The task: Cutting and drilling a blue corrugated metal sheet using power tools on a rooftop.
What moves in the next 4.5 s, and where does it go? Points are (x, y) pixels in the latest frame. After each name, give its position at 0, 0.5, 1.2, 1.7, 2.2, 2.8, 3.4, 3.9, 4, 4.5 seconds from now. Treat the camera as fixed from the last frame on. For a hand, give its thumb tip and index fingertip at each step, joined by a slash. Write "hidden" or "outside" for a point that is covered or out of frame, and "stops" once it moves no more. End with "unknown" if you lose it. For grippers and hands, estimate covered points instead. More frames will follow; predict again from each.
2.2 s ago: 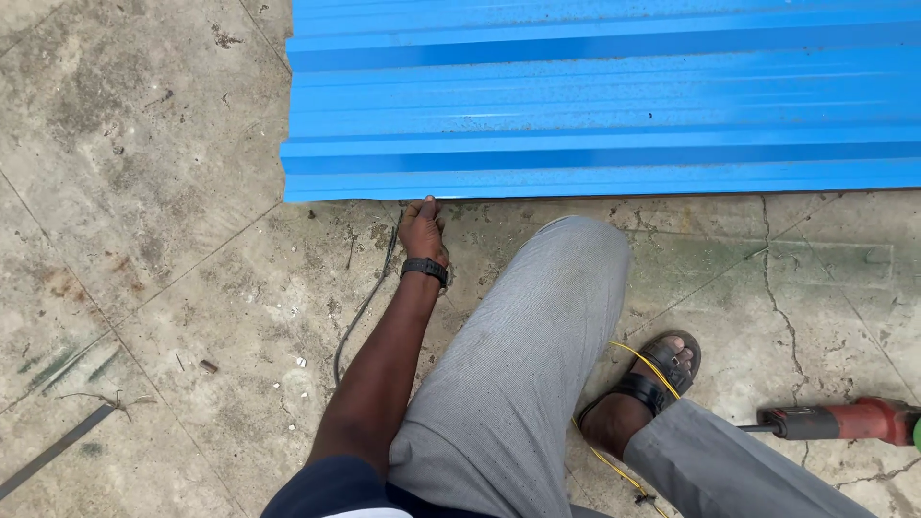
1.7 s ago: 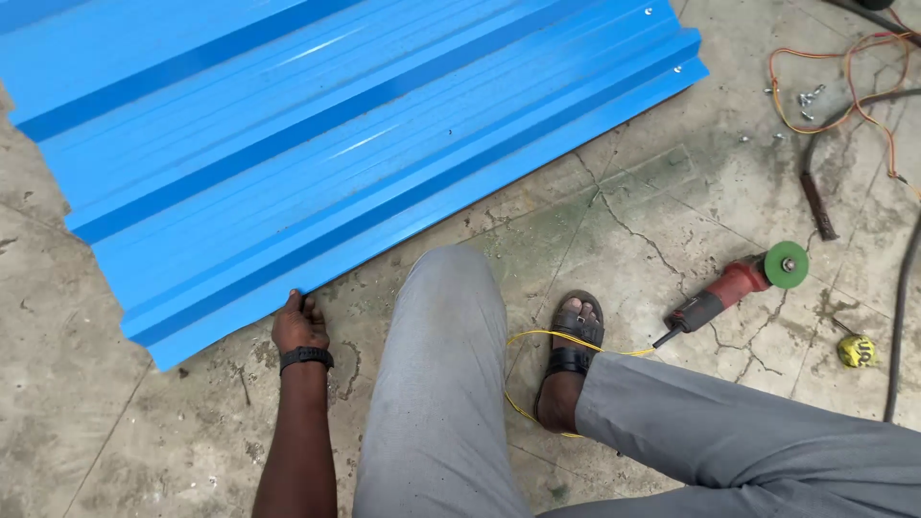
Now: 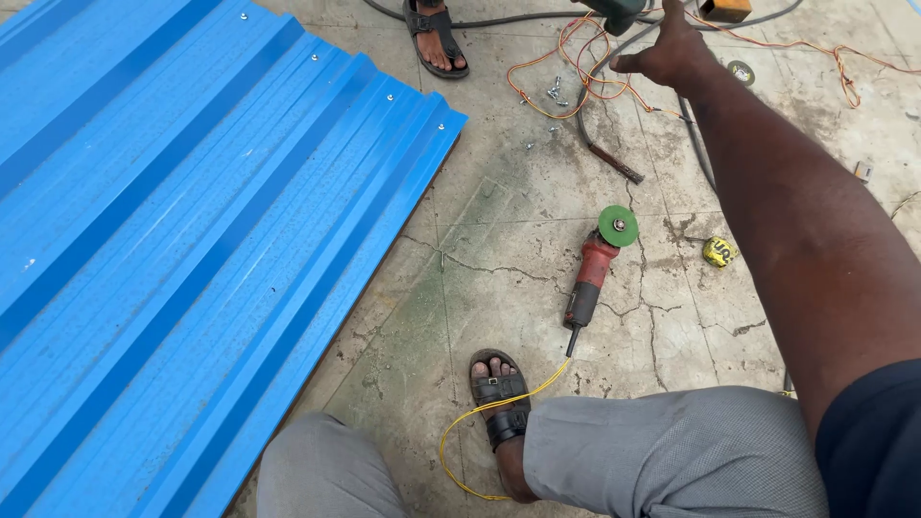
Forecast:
green electric drill: (616, 11) (495, 117) (278, 308) (136, 438) (138, 436) (158, 431) (172, 469) (197, 493) (192, 491) (186, 509)
silver roofing screw: hidden hidden (267, 338) hidden hidden hidden hidden (266, 425) stops

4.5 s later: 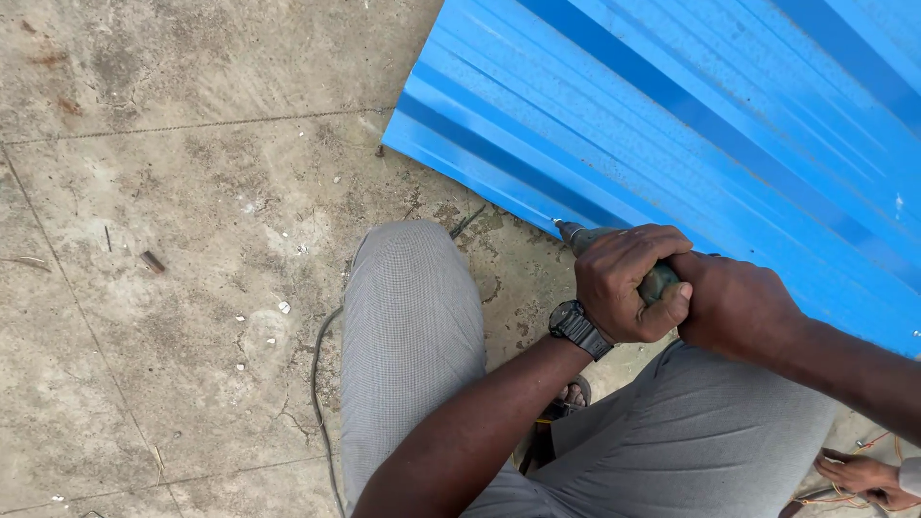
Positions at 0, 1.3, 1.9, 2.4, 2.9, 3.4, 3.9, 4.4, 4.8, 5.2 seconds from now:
green electric drill: (651, 278) (642, 260) (633, 222) (601, 195) (682, 263) (853, 506) (816, 468) (787, 476) (808, 500) (792, 471)
silver roofing screw: (555, 220) (562, 211) hidden hidden (580, 202) stops
silver roofing screw: hidden hidden hidden hidden hidden hidden outside (748, 357) (728, 361) (749, 340)
left hand: (691, 283)/(683, 242) (676, 264)/(669, 225) (649, 188)/(657, 170) (617, 112)/(621, 97) (913, 244)/(885, 206) (887, 340)/(868, 329) outside (762, 344)/(753, 358) (736, 345)/(735, 353) (745, 330)/(755, 343)
right hand: (684, 318)/(681, 284) (673, 295)/(666, 259) (640, 246)/(655, 223) (604, 253)/(596, 187) (701, 295)/(692, 255) outside/(862, 489) (820, 501)/(832, 461) (778, 509)/(797, 477) outside/(814, 509) (769, 491)/(800, 482)

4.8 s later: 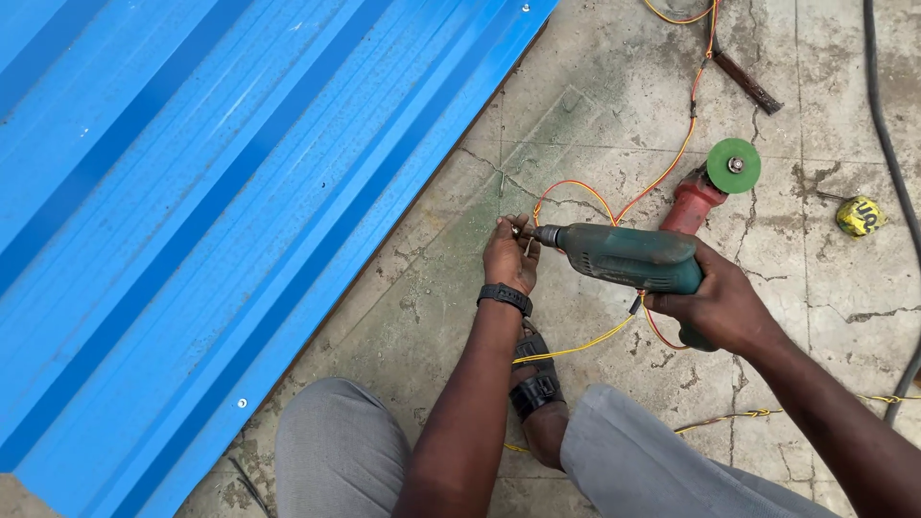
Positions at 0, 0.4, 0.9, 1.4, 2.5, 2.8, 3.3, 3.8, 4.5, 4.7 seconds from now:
green electric drill: (633, 259) (583, 274) (543, 279) (535, 275) (564, 181) (564, 176) (553, 144) (525, 115) stops
silver roofing screw: (517, 230) (479, 224) (442, 233) (452, 227) (512, 156) (510, 154) (510, 161) hidden hidden hidden
left hand: (499, 220)/(511, 220) (465, 228)/(481, 222) (421, 238)/(436, 235) (436, 230)/(449, 226) (511, 161)/(528, 160) (514, 160)/(529, 156) (501, 116)/(508, 133) (531, 56)/(547, 66) (519, 62)/(533, 71) (517, 62)/(532, 68)
right hand: (647, 306)/(654, 250) (588, 319)/(606, 263) (555, 321)/(567, 262) (551, 311)/(556, 251) (595, 220)/(581, 158) (597, 214)/(582, 152) (600, 172)/(578, 120) (559, 138)/(555, 126) (559, 129)/(549, 107) (558, 125)/(548, 100)

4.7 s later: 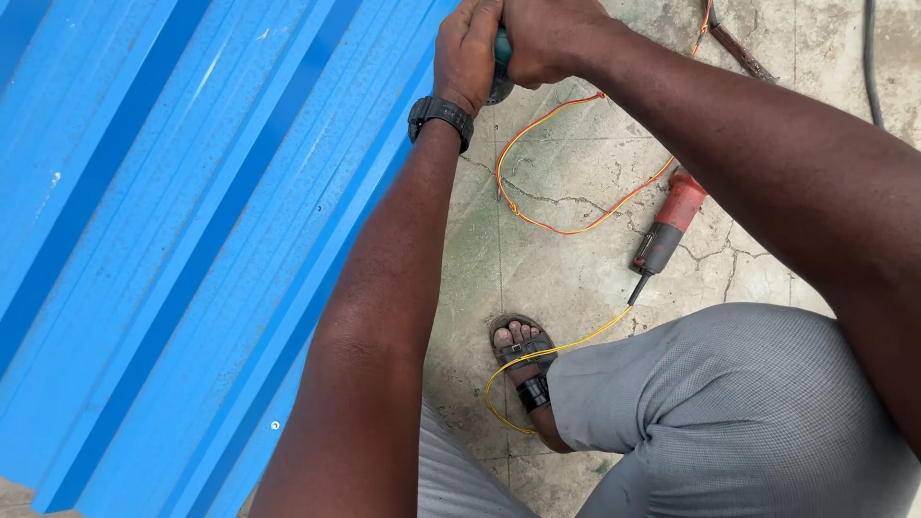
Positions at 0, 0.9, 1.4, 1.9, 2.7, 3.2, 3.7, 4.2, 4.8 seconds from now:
green electric drill: (501, 62) (500, 60) (488, 81) (445, 88) (566, 266) (558, 261) (562, 251) (521, 255) (474, 287)
silver roofing screw: hidden hidden hidden hidden hidden hidden (518, 94) (396, 264) (390, 271)
left hand: (490, 2)/(507, 9) (484, 7)/(508, 5) (476, 19)/(494, 20) outside (491, 18)/(525, 41) (507, 20)/(549, 43) (516, 80)/(526, 70) (401, 261)/(391, 259) (375, 267)/(367, 259)
right hand: (542, 75)/(528, 46) (529, 68)/(518, 37) (518, 80)/(510, 51) (504, 119)/(466, 74) (586, 290)/(580, 270) (580, 285)/(574, 265) (587, 276)/(582, 252) (551, 287)/(547, 251) (507, 314)/(491, 260)

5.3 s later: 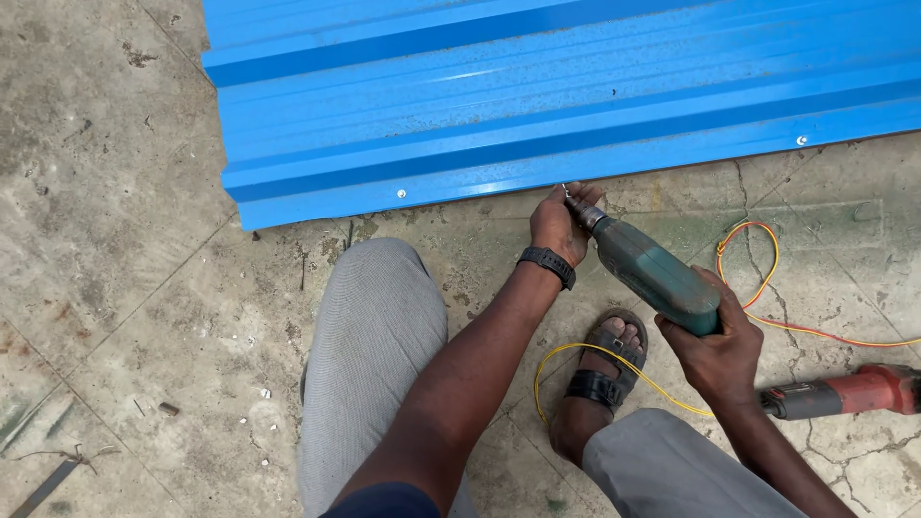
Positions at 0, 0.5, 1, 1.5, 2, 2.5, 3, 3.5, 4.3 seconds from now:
green electric drill: (655, 273) (636, 279) (638, 278) (622, 283) (651, 261) (594, 223) (562, 184) (541, 170) (533, 157)
silver roofing screw: (566, 190) (553, 187) (551, 177) (545, 182) (549, 169) (521, 184) (500, 181) (478, 182) (470, 175)
left hand: (554, 187)/(574, 187) (540, 187)/(563, 181) (535, 178)/(560, 171) (535, 181)/(555, 182) (542, 169)/(559, 169) (518, 181)/(534, 178) (488, 176)/(498, 178) (546, 145)/(551, 126) (528, 134)/(531, 117)
right hand: (658, 318)/(695, 271) (662, 316)/(674, 271) (624, 325)/(662, 273) (644, 327)/(651, 277) (636, 307)/(639, 284) (611, 267)/(618, 198) (593, 224)/(586, 154) (559, 210)/(578, 192) (571, 174)/(586, 168)

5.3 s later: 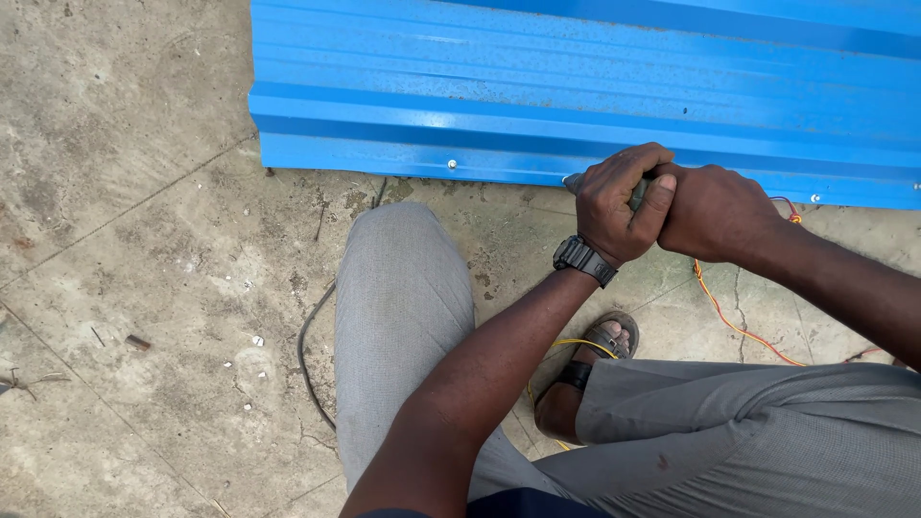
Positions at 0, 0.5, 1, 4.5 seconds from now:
green electric drill: (636, 191) (663, 197) (654, 216) (691, 509)
silver roofing screw: (564, 180) (587, 202) hidden hidden
left hand: (670, 175)/(669, 154) (687, 173)/(685, 156) (590, 131)/(597, 112) unknown
right hand: (657, 219)/(669, 197) (666, 211)/(681, 205) (665, 246)/(642, 180) (644, 410)/(647, 413)

